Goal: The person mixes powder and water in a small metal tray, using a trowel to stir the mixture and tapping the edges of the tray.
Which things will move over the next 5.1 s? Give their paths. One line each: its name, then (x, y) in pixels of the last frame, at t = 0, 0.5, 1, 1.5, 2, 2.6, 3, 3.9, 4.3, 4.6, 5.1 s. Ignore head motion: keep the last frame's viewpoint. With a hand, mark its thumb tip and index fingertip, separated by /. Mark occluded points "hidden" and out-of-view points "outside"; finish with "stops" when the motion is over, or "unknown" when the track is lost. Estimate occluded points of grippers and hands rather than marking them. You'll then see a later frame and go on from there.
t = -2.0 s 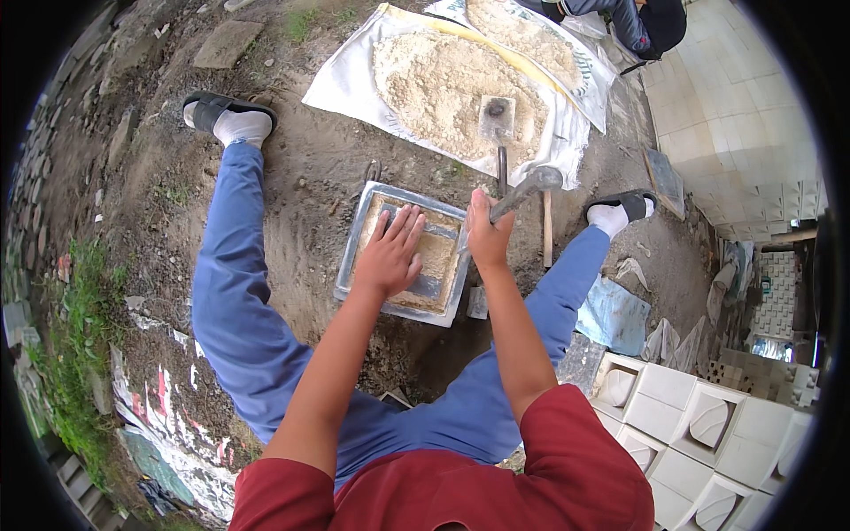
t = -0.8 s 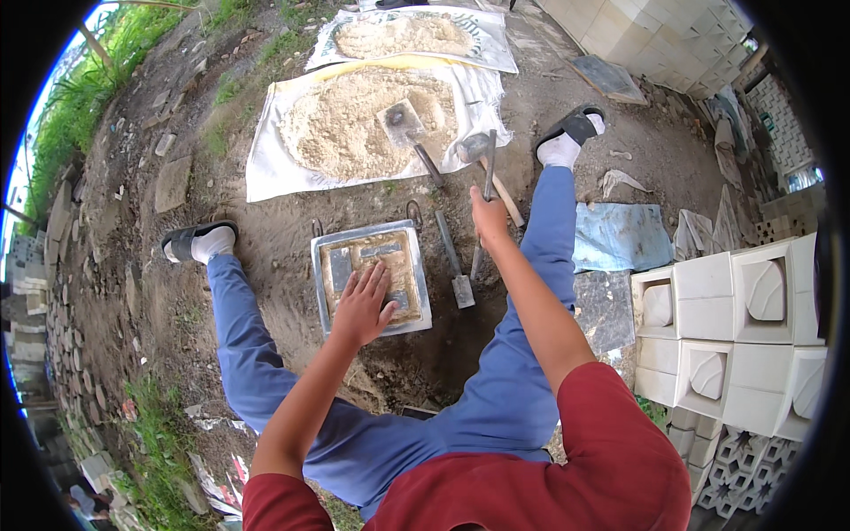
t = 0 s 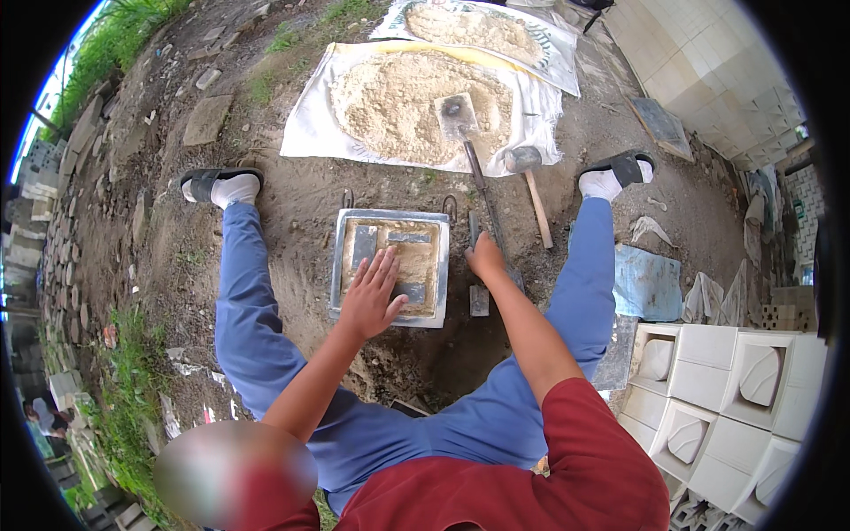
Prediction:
short pipe-handled tamper with block head: (475, 264) (474, 293) (343, 266) (356, 253) (342, 245) (333, 249) (345, 254) (358, 240) (382, 255) (382, 259) (375, 253)
left hand: (402, 294)/(393, 258) (402, 303)/(398, 271) (340, 261)/(328, 257) (343, 263)/(344, 273) stops
right hand: (463, 248)/(478, 240) (482, 242)/(486, 266) (415, 197)/(433, 236) (384, 236)/(400, 258) (387, 220)/(402, 247) (388, 213)/(400, 244) (381, 227)/(394, 252) (407, 209)/(420, 242) (401, 237)/(407, 259) (407, 235)/(419, 264) (408, 228)/(415, 256)

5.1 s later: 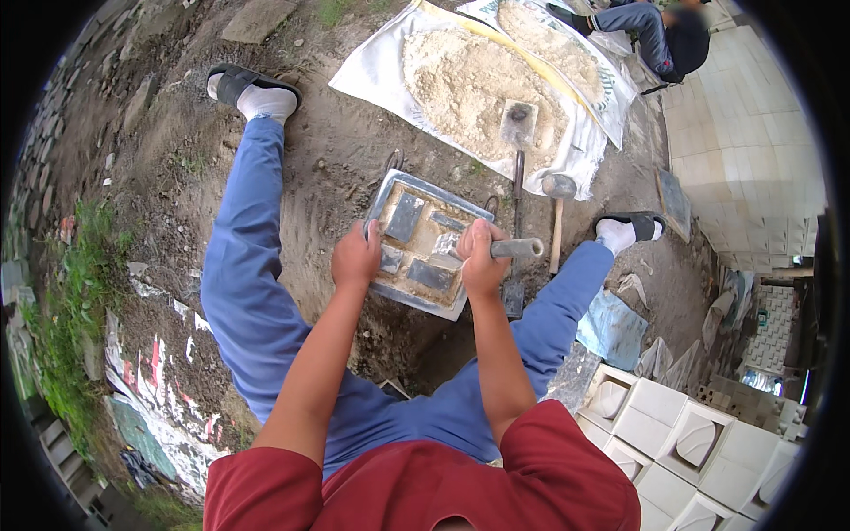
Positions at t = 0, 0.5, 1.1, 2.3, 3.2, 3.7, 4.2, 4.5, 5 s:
short pipe-handled tamper with block head: (483, 247) (466, 244) (471, 238) (457, 233) (474, 227) (473, 239) (489, 239) (490, 235) (477, 246)
right hand: (481, 222)/(474, 250) (457, 217)/(453, 242) (465, 214)/(463, 241) (447, 212)/(446, 239) (460, 203)/(459, 230) (462, 214)/(461, 241) (477, 213)/(479, 240) (479, 211)/(477, 236) (465, 223)/(464, 248)

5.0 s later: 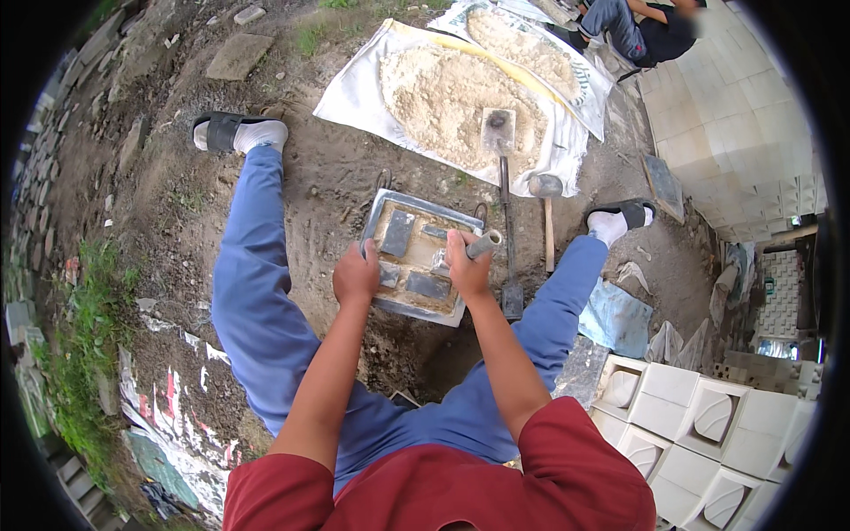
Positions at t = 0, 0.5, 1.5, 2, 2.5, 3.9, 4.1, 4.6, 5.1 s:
long flat-bladed metal tamper: (510, 251) (510, 251) (510, 251) (510, 251) hidden (541, 246) (540, 264) (513, 241) (506, 257)
short pipe-handled tamper with block head: (466, 252) (456, 251) (462, 234) (462, 240) (509, 269) (481, 268) stops
left hand: (370, 241)/(363, 254) (371, 242)/(363, 256) (369, 242)/(363, 255) (377, 247)/(367, 234) (440, 292)/(432, 261) (405, 268)/(381, 229) (400, 278)/(386, 237) (399, 282)/(379, 241) (397, 283)/(376, 245)
right hand: (453, 233)/(455, 257) (444, 227)/(446, 251) (444, 212)/(445, 239) (451, 217)/(452, 244) (505, 233)/(498, 258) (531, 240)/(531, 236) (546, 236)/(535, 231) (504, 231)/(512, 229) (473, 251)/(481, 241)

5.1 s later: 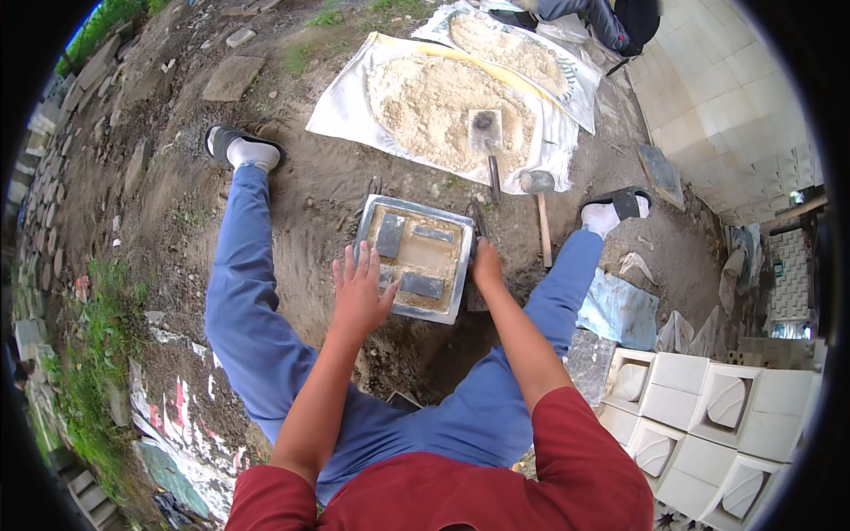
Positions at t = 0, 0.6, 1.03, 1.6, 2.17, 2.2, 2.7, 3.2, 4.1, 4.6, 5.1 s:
long flat-bladed metal tamper: (502, 252) (493, 272) stops
short pipe-handled tamper with block head: (479, 263) (505, 293) (463, 270) (414, 244) (419, 232) (424, 235) (434, 233) (429, 239) (448, 248) (438, 250) (504, 231)
left hand: (394, 285)/(372, 249) (388, 303)/(367, 271) (384, 298)/(370, 267) (370, 250)/(356, 235) (373, 250)/(364, 259) (373, 251)/(364, 260) (372, 249)/(365, 260) (365, 249)/(362, 261) (367, 247)/(364, 259) (363, 249)/(360, 260) (419, 289)/(414, 261)
right hand: (471, 253)/(479, 242) (511, 248)/(509, 272) (477, 213)/(481, 247) (426, 220)/(436, 248) (433, 216)/(442, 243) (439, 214)/(446, 242) (430, 216)/(437, 241) (428, 220)/(435, 245) (443, 228)/(447, 255) (435, 229)/(442, 255) (502, 198)/(500, 226)

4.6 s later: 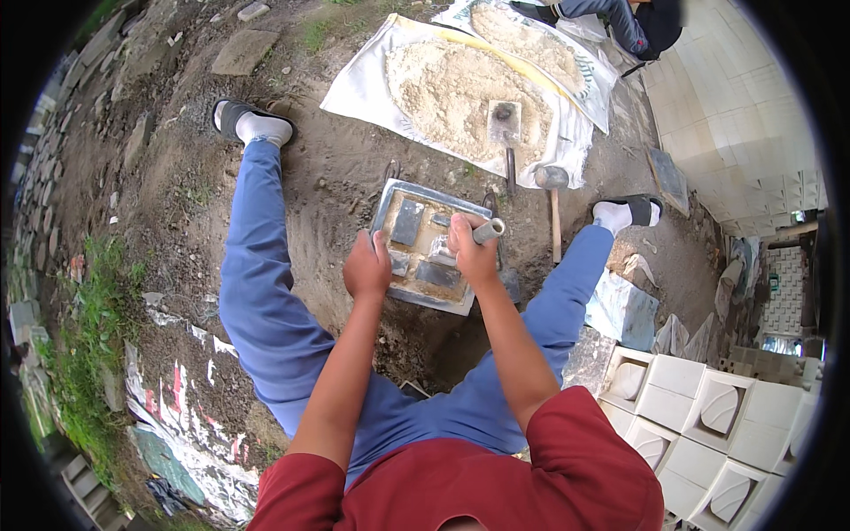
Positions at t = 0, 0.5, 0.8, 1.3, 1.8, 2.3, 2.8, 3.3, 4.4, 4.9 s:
long flat-bladed metal tamper: (505, 263) (505, 263) (505, 263) (505, 263) (520, 249) (552, 257) (449, 255) (373, 190) (386, 182) (340, 192)
short pipe-handled tamper with block head: (467, 240) (536, 226) (556, 225) (529, 222) stops
left hand: (380, 231)/(375, 242) (436, 276)/(433, 247) (450, 289)/(448, 258) (452, 277)/(443, 244) (465, 272)/(446, 238) (417, 282)/(394, 245) (409, 293)/(401, 256) (366, 235)/(371, 234) (361, 246)/(373, 245) (362, 244)/(372, 244)
right hand: (462, 217)/(466, 244) (531, 191)/(526, 219) (548, 186)/(545, 207) (514, 202)/(519, 205) (491, 238)/(502, 235) (533, 223)/(535, 225) (509, 165)/(495, 197) (441, 136)/(433, 169) (417, 169)/(424, 201) (486, 150)/(449, 193)

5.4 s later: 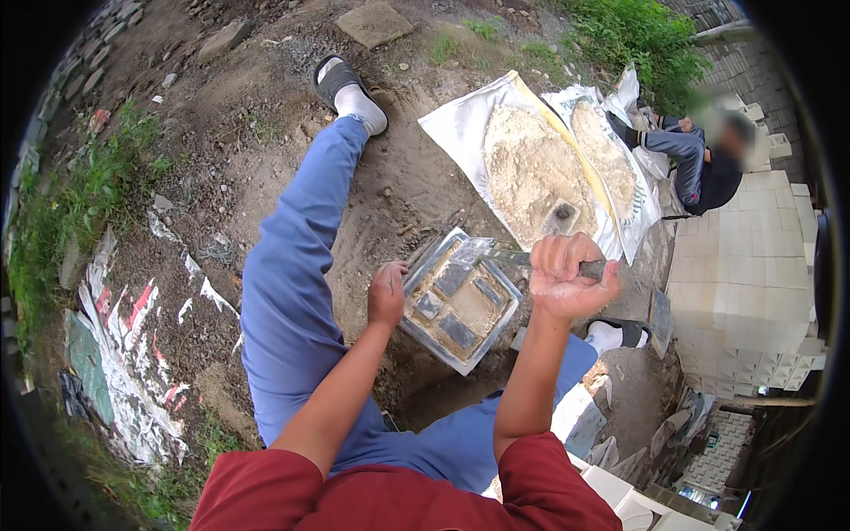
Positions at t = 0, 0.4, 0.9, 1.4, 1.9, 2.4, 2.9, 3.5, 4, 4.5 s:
long flat-bladed metal tamper: (529, 260) (521, 256) (522, 260) (520, 257) (508, 277) (484, 296) (478, 296) (478, 318) stops
left hand: (399, 269)/(405, 272) (408, 272)/(407, 275) (408, 272)/(406, 273) (402, 268)/(409, 268) (391, 263)/(411, 269) (389, 262)/(415, 271) (383, 261)/(412, 269) (374, 253)/(407, 258) (365, 252)/(401, 253) (366, 251)/(403, 252)
right hand: (616, 259)/(570, 273) (600, 244)/(558, 262) (608, 245)/(559, 267) (599, 233)/(552, 262) (575, 262)/(526, 284) (551, 295)/(504, 307) (538, 289)/(494, 306) (537, 318)/(488, 328) (536, 310)/(488, 321) (540, 316)/(488, 323)

